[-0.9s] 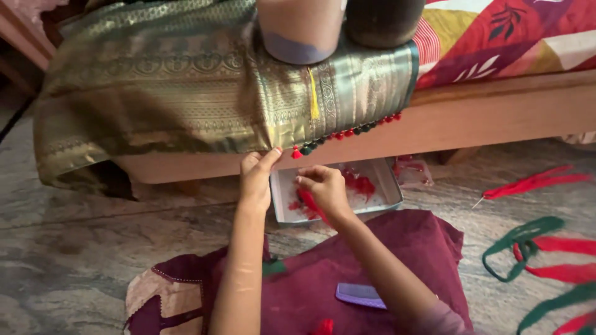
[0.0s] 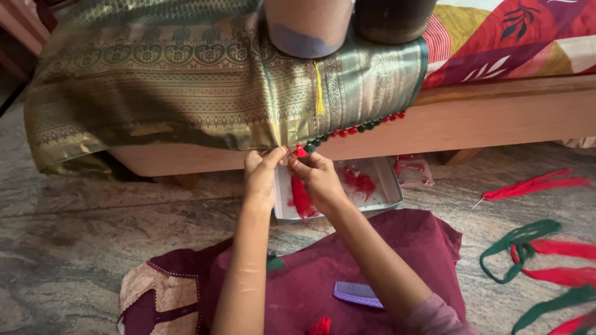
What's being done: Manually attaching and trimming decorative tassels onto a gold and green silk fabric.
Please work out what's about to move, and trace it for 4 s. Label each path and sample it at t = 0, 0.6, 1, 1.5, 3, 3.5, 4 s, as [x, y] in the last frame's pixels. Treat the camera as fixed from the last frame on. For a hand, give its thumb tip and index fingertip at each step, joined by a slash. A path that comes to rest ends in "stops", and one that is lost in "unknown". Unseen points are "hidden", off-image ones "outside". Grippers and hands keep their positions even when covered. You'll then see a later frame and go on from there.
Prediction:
red thread bundle with needle: [300, 194] [297, 188] [290, 185] [288, 194] [291, 178] [290, 175] [287, 157]
left hand: [283, 148]/[279, 149] [283, 143]/[273, 150] [276, 138]/[286, 149] [273, 130]/[283, 148] [278, 144]/[290, 132] [278, 140]/[288, 133] [273, 147]/[287, 138]
right hand: [292, 159]/[289, 159] [297, 158]/[304, 148] [290, 143]/[287, 138] [294, 141]/[287, 146] [284, 115]/[279, 112] [282, 111]/[278, 109] [291, 79]/[285, 80]

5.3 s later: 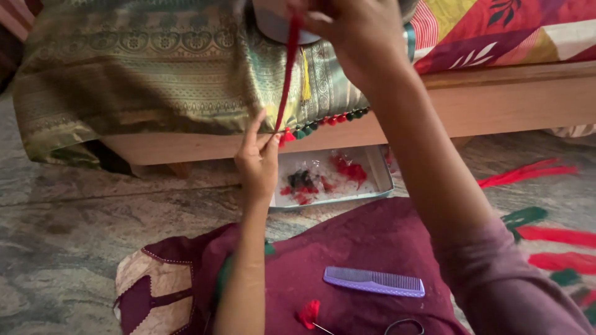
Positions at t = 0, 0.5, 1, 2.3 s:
red thread bundle with needle: [290, 65] [284, 168] [284, 180] [295, 166]
left hand: [276, 136]/[269, 115] [275, 137]/[265, 142] [273, 141]/[263, 150] [279, 136]/[285, 139]
right hand: outside [288, 216]/[286, 218] [287, 136]/[281, 148] [327, 229]/[331, 218]

